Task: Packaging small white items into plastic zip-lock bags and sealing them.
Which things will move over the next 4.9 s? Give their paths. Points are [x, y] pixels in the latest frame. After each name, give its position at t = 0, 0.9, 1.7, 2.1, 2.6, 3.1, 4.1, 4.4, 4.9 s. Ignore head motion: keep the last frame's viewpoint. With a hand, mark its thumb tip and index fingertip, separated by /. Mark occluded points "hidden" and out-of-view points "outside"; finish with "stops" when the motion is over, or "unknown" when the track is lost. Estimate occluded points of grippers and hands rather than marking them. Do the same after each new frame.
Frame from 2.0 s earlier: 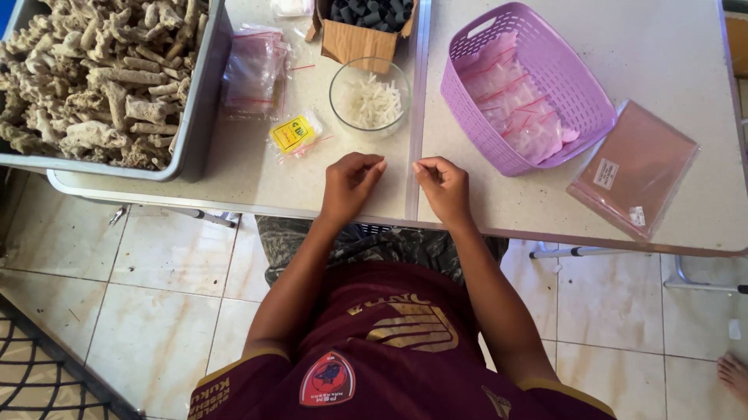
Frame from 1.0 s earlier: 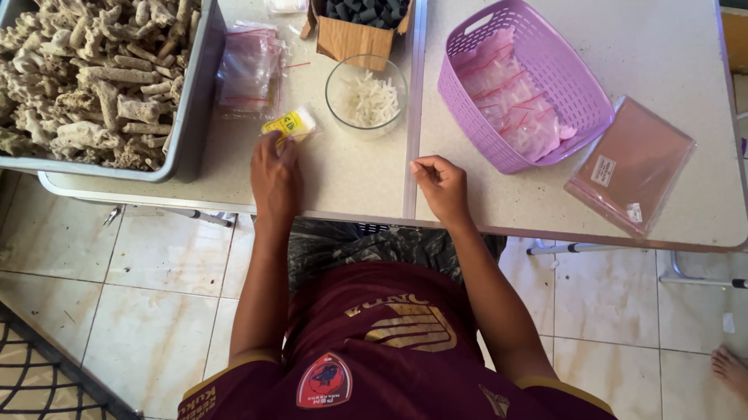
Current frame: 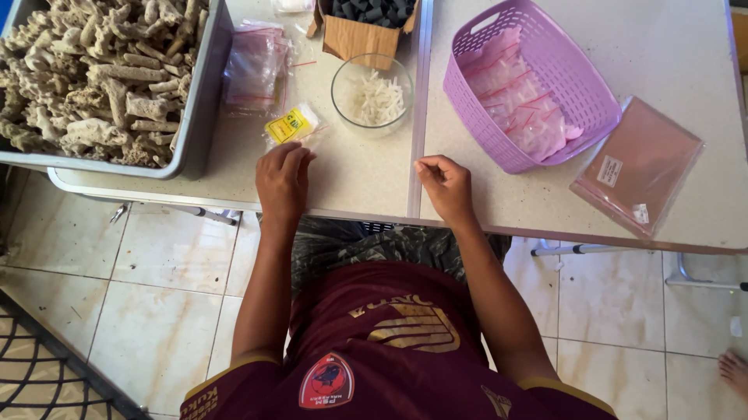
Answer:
small clear zip-lock bag: [306, 145] [384, 180] [378, 172] [393, 170] [393, 169] [392, 176] [387, 181] [390, 180] [393, 184]
left hand: [311, 152]/[308, 153] [382, 169]/[382, 156] [382, 173]/[377, 152] [389, 180]/[384, 167] [391, 188]/[387, 177] [387, 182]/[391, 175] [391, 183]/[394, 177] [391, 182]/[393, 176] [388, 185]/[387, 180]
right hand: [418, 165]/[416, 165] [400, 183]/[401, 183] [407, 173]/[421, 166] [393, 182]/[401, 178] [388, 181]/[389, 179] [395, 185]/[394, 183] [388, 179]/[391, 187] [394, 180]/[396, 187] [397, 187]/[403, 190]

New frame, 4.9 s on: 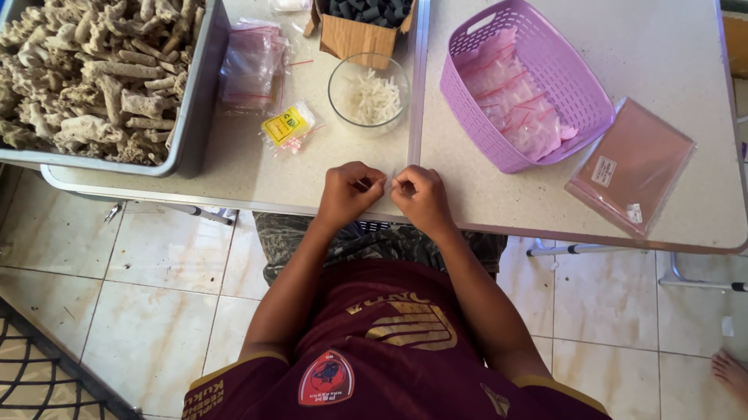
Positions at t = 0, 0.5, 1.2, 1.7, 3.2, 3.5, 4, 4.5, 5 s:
left hand: [385, 183]/[384, 178] [392, 198]/[396, 158] [390, 197]/[390, 167] [388, 191]/[389, 167] [391, 195]/[390, 165] [395, 197]/[394, 166] stops
right hand: [394, 185]/[400, 187] [403, 181]/[405, 188] [395, 187]/[394, 182] [383, 189]/[382, 181] [388, 188]/[389, 186] [386, 189]/[385, 182] [383, 192]/[382, 185] stops

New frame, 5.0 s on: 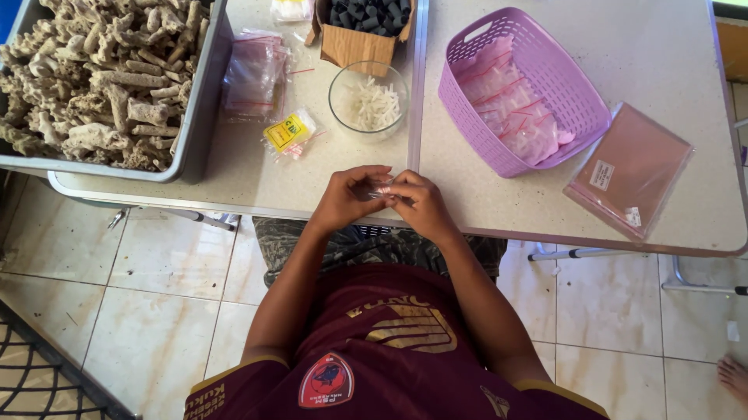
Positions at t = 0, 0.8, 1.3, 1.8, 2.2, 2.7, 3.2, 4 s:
small white stick piece: hidden hidden hidden hidden [379, 108] [392, 169] [382, 178] [374, 182]
left hand: [395, 206]/[394, 172] [387, 189]/[376, 152] [389, 195]/[375, 153] [388, 193]/[375, 153] [387, 191]/[372, 151] [390, 194]/[375, 152] stops
right hand: [386, 199]/[380, 193] [394, 152]/[395, 141] [345, 106]/[340, 102] [352, 105]/[348, 110] [380, 106]/[382, 103] [393, 174]/[398, 170] [386, 181]/[390, 175] [374, 193]/[376, 185]

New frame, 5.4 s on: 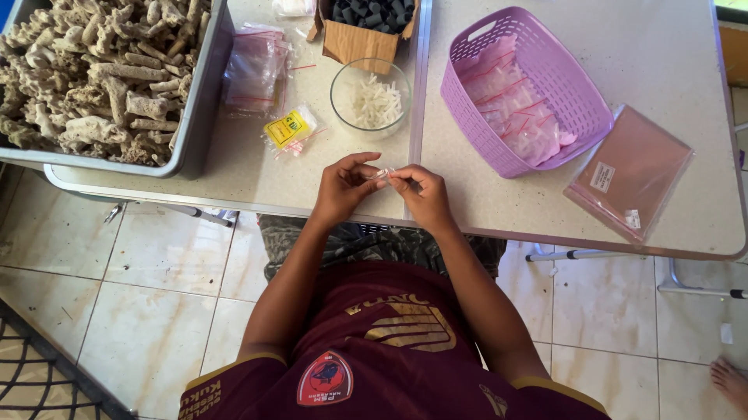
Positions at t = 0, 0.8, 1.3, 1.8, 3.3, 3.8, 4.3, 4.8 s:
left hand: [387, 185]/[381, 155] [386, 184]/[383, 170] [387, 187]/[383, 171] [384, 185]/[382, 171] [387, 192]/[387, 174] [387, 194]/[387, 176] [385, 187]/[383, 168] [384, 182]/[379, 162]

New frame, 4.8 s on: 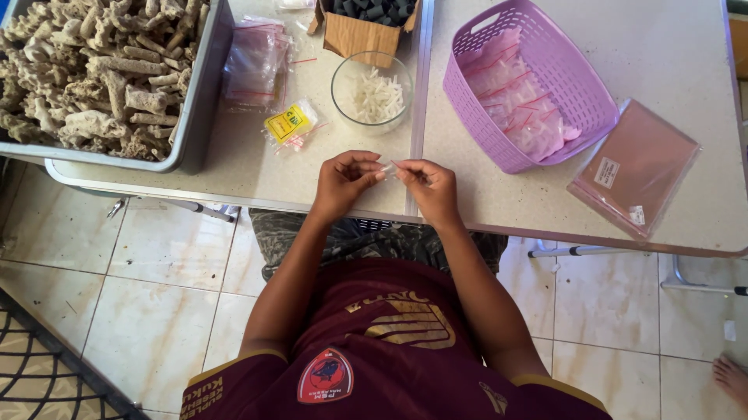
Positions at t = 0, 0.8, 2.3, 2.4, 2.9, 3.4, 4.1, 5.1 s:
small clear zip-lock bag: [387, 170] [385, 168] [516, 98] [513, 111] [513, 111] hidden hidden hidden
left hand: [386, 177]/[380, 157] [382, 172]/[379, 156] [376, 165]/[380, 155] [376, 166]/[378, 155] [380, 166]/[381, 154] [348, 155]/[345, 147] [302, 142]/[300, 126] [293, 137]/[296, 140]
right hand: [398, 170]/[396, 161] [397, 171]/[401, 160] [530, 99]/[524, 92] [552, 89]/[533, 79] [410, 157]/[409, 150] [400, 162]/[399, 156] stops

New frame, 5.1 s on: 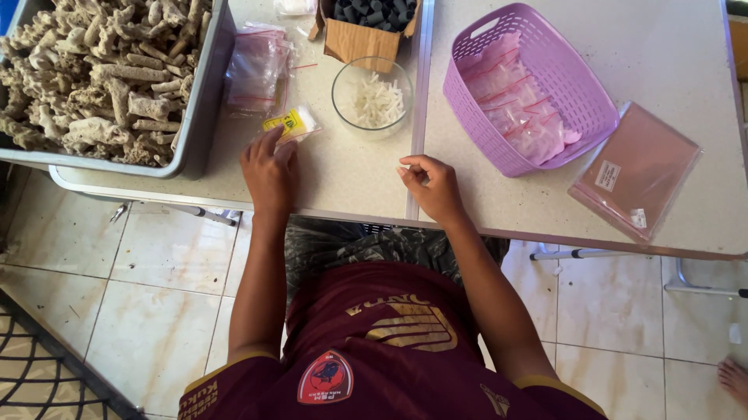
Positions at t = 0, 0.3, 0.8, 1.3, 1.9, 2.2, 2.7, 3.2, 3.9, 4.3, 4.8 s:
small clear zip-lock bag: hidden hidden hidden [299, 146] [385, 179] [395, 177] [378, 173] [396, 193] [393, 192] [392, 183] [388, 179]
left hand: [295, 143]/[297, 146] [296, 145]/[295, 150] [294, 147]/[292, 139] [296, 148]/[294, 148] [388, 178]/[386, 163] [391, 185]/[390, 152] [384, 180]/[378, 150] [394, 195]/[390, 160] [395, 203]/[394, 167] [390, 194]/[396, 162] [387, 191]/[393, 165]
right hand: [401, 171]/[399, 164] [401, 171]/[399, 164] [401, 171]/[399, 163] [401, 172]/[400, 164] [389, 185]/[390, 172] [400, 170]/[398, 178] [406, 168]/[426, 156] [381, 201]/[389, 187] [394, 193]/[390, 188] [397, 188]/[390, 183] [393, 196]/[388, 184]

